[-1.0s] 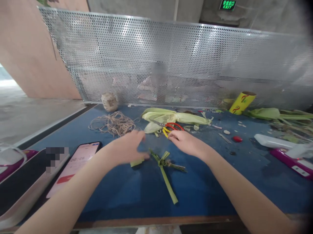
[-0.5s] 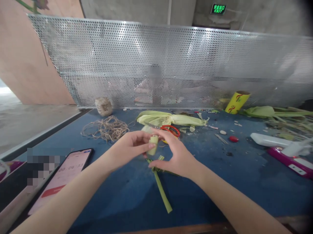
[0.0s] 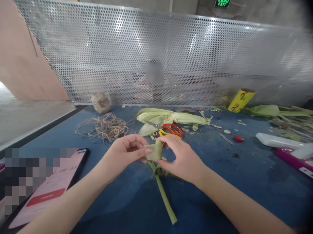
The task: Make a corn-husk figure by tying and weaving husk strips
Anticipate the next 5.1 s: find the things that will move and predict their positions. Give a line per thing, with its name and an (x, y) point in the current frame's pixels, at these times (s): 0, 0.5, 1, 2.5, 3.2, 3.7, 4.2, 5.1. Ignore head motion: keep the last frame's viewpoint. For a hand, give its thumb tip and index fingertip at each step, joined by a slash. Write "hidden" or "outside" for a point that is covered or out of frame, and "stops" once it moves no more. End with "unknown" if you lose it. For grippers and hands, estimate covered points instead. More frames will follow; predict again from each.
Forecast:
small rolled corn-husk strip: (154, 151) (156, 149) (155, 156) (157, 147) (154, 145) (155, 146) (155, 146) (156, 150)
left hand: (153, 151)/(148, 148) (145, 147)/(150, 133) (146, 159)/(161, 141) (148, 155)/(149, 144) (151, 156)/(154, 154) (151, 155)/(153, 155) (151, 156)/(151, 159) (152, 160)/(153, 162)
right hand: (160, 158)/(156, 143) (155, 162)/(151, 142) (160, 148)/(155, 157) (159, 156)/(154, 150) (157, 154)/(159, 153) (158, 154)/(157, 155) (157, 156)/(155, 157) (159, 158)/(160, 162)

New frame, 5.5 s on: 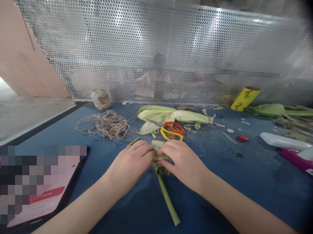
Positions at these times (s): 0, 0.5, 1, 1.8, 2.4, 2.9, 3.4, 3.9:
right hand: (160, 161)/(159, 159) (161, 160)/(162, 160) (162, 159)/(161, 159) (162, 156)/(159, 155) (161, 157)/(159, 156) (162, 156)/(160, 157) (162, 158)/(157, 153) (161, 159)/(159, 160)

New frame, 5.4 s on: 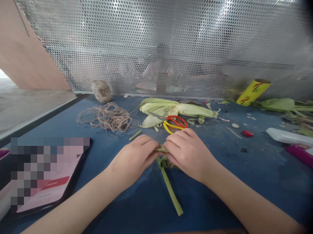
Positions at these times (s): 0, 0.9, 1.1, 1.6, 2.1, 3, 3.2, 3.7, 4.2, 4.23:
small rolled corn-husk strip: (161, 150) (162, 148) (162, 148) (159, 147) (161, 145) (159, 140) (152, 133) (161, 147) (154, 142) (152, 140)
tied green corn-husk figure: (162, 165) (162, 165) (162, 165) (162, 165) (162, 165) (168, 146) (166, 140) (165, 141) (164, 136) (164, 136)
left hand: (160, 151)/(157, 153) (158, 151)/(157, 151) (158, 150)/(156, 152) (157, 150)/(159, 147) (156, 146)/(155, 148) (156, 144)/(157, 140) (153, 140)/(154, 138) (157, 149)/(161, 149) (156, 143)/(155, 143) (154, 141)/(153, 142)
right hand: (168, 149)/(168, 151) (163, 151)/(165, 152) (161, 152)/(162, 150) (167, 147)/(167, 150) (166, 148)/(165, 147) (169, 151)/(161, 141) (168, 147)/(166, 139) (163, 151)/(163, 143) (166, 144)/(166, 140) (165, 146)/(166, 143)

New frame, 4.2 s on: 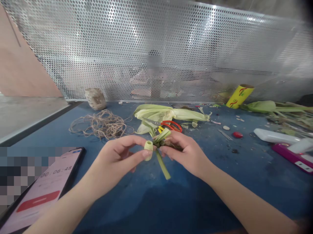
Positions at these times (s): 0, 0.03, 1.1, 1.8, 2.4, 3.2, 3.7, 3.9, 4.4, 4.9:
small rolled corn-husk strip: (148, 149) (146, 147) (160, 152) (156, 147) (163, 167) (167, 181) (161, 161) (157, 164) (155, 167) (160, 166)
tied green corn-husk figure: (157, 143) (157, 143) (163, 158) (155, 159) (162, 178) (164, 189) (162, 169) stops
left hand: (150, 151)/(150, 150) (147, 148)/(148, 150) (151, 158)/(158, 155) (149, 153)/(157, 141) (159, 161)/(168, 164) (166, 186)/(169, 162) (154, 159)/(154, 161) (151, 158)/(151, 156) (150, 160)/(151, 153) (154, 162)/(163, 160)
right hand: (160, 151)/(160, 147) (160, 152)/(160, 149) (160, 166)/(159, 160) (159, 157)/(149, 146) (163, 149)/(161, 156) (159, 174)/(173, 170) (156, 179)/(152, 171) (155, 174)/(152, 166) (157, 171)/(153, 166) (160, 169)/(158, 167)

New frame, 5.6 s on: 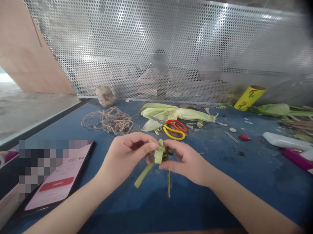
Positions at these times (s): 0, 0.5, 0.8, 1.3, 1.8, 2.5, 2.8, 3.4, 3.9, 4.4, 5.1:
small rolled corn-husk strip: (158, 156) (155, 146) (155, 144) (163, 159) (157, 152) (157, 148) (157, 152) (162, 155) (170, 162) (164, 155) (166, 157)
tied green corn-husk figure: (162, 158) (159, 150) (159, 150) (165, 163) (158, 158) (154, 154) (156, 159) (162, 161) (171, 167) (166, 159) (169, 159)
short piece of twine: (191, 148) (190, 148) (189, 148) (175, 129) (159, 143) hidden hidden (158, 152) (172, 148) (175, 155) (172, 144)
left hand: (158, 146)/(157, 149) (154, 139)/(153, 141) (153, 138)/(152, 140) (162, 151)/(164, 152) (156, 144)/(158, 146) (155, 141)/(155, 143) (155, 144)/(156, 143) (155, 146)/(158, 148) (162, 153)/(162, 156) (153, 149)/(155, 152) (157, 154)/(160, 158)
right hand: (157, 168)/(156, 159) (170, 154)/(168, 144) (190, 146)/(194, 146) (177, 130)/(179, 132) (164, 148)/(157, 145) (150, 158)/(145, 157) (150, 160)/(147, 163) (162, 154)/(167, 157) (171, 131)/(182, 136) (174, 171)/(164, 142) (172, 143)/(177, 146)

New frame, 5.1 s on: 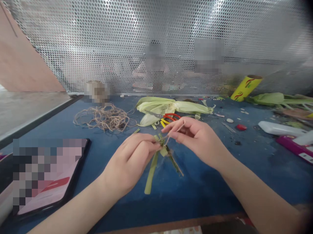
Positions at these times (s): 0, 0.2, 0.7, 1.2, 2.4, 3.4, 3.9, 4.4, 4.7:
small rolled corn-husk strip: (164, 151) (164, 152) (166, 152) hidden (166, 155) (158, 156) (160, 165) (163, 146) (165, 138)
tied green corn-husk figure: (166, 153) (161, 159) (165, 152) (163, 149) (167, 156) (163, 167) (163, 173) (160, 156) (159, 141)
short piece of twine: (169, 138) (172, 158) (167, 140) (164, 141) (166, 146) (163, 145) (164, 153) (164, 143) (163, 142)
left hand: (154, 149)/(157, 153) (157, 149)/(159, 156) (158, 152)/(162, 154) (159, 150)/(162, 153) (158, 150)/(164, 150) (155, 144)/(157, 147) (151, 148)/(162, 157) (157, 148)/(160, 146) (155, 145)/(157, 144)
right hand: (169, 137)/(174, 140) (165, 159)/(169, 163) (167, 132)/(172, 135) (167, 144)/(164, 143) (165, 140)/(170, 145) (163, 158)/(162, 148) (162, 154)/(153, 159) (159, 150)/(158, 148) (161, 146)/(157, 144)

